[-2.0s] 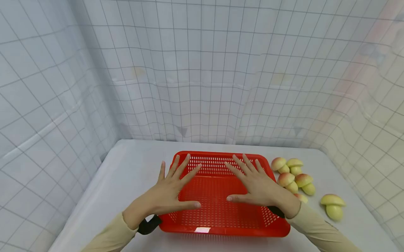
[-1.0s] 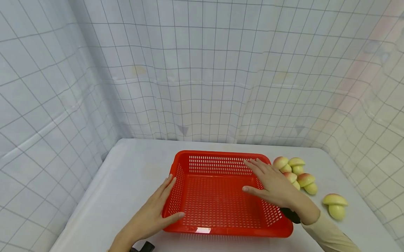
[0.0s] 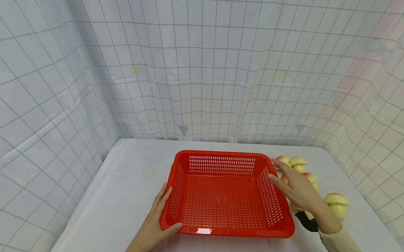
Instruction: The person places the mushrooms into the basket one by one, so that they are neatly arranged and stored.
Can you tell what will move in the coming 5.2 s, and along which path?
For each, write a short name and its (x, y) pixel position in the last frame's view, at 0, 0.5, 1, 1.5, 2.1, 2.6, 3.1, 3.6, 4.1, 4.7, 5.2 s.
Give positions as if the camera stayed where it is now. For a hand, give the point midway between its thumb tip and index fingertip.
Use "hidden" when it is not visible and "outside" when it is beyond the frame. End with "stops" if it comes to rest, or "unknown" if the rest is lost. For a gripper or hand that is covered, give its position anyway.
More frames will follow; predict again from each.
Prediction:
yellow toy mushroom with red-tipped cap: (303, 203) (303, 203) (303, 203) (303, 203) (303, 203) (303, 203) (301, 203) (301, 203) (300, 202) (301, 198) (301, 193)
right hand: (264, 168) (282, 173) (293, 182) (298, 191) (300, 197) (300, 199) (300, 199) (299, 199) (299, 200) (300, 197) (300, 192)

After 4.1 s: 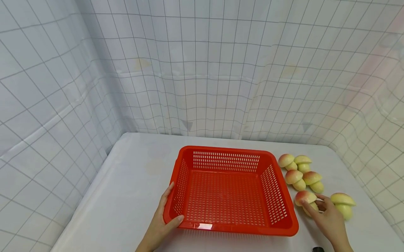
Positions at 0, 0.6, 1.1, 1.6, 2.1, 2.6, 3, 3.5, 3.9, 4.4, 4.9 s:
yellow toy mushroom with red-tipped cap: (307, 201) (309, 197) (309, 192) (311, 188) (310, 183) (301, 178) (293, 172) (277, 168) (269, 165) (260, 163) (250, 162)
right hand: (303, 198) (305, 196) (305, 191) (306, 186) (305, 182) (296, 178) (284, 172) (268, 167) (260, 165) (251, 163) (241, 162)

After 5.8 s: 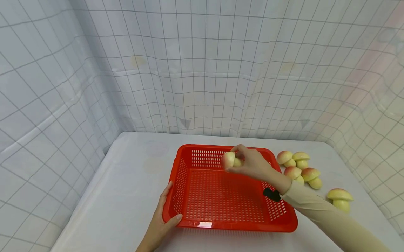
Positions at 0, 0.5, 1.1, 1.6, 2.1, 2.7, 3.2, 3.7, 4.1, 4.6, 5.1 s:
yellow toy mushroom with red-tipped cap: (231, 161) (222, 163) (214, 166) (208, 170) (204, 173) (201, 176) stops
right hand: (223, 162) (214, 165) (205, 168) (200, 172) (196, 175) (193, 177) (192, 176) (193, 176) (193, 175) (193, 173) (199, 166)

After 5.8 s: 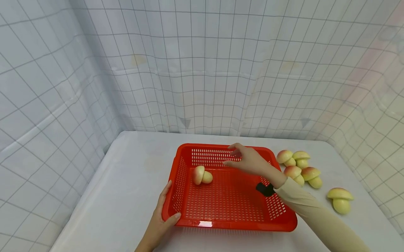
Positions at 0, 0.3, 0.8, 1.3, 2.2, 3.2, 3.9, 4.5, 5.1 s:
yellow toy mushroom with wide blushed cap: (341, 200) (341, 200) (341, 200) (341, 200) (341, 200) (341, 200) (338, 199) (336, 198) (335, 192)
right hand: (219, 156) (232, 153) (260, 152) (293, 155) (338, 178) (343, 191) (340, 194) (337, 193) (337, 189)

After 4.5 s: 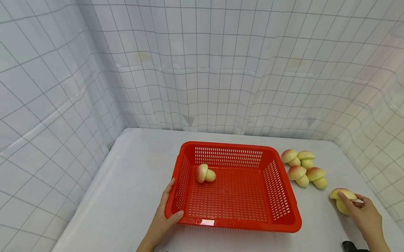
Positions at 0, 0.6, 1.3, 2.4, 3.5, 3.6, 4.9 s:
yellow toy mushroom with wide blushed cap: (343, 200) (343, 194) (338, 188) (322, 176) (297, 168) (295, 168) (268, 163)
right hand: (343, 195) (343, 190) (339, 185) (321, 173) (292, 165) (291, 164) (261, 161)

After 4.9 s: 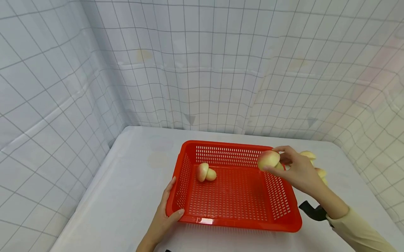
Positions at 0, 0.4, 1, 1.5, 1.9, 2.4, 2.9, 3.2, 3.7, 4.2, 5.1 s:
yellow toy mushroom with wide blushed cap: (270, 162) (262, 159) (249, 159) (242, 160) (238, 159) (235, 160) (233, 164) (234, 166) (231, 169) stops
right hand: (262, 160) (253, 159) (241, 158) (233, 159) (230, 160) (226, 161) (225, 164) (225, 166) (222, 169) stops

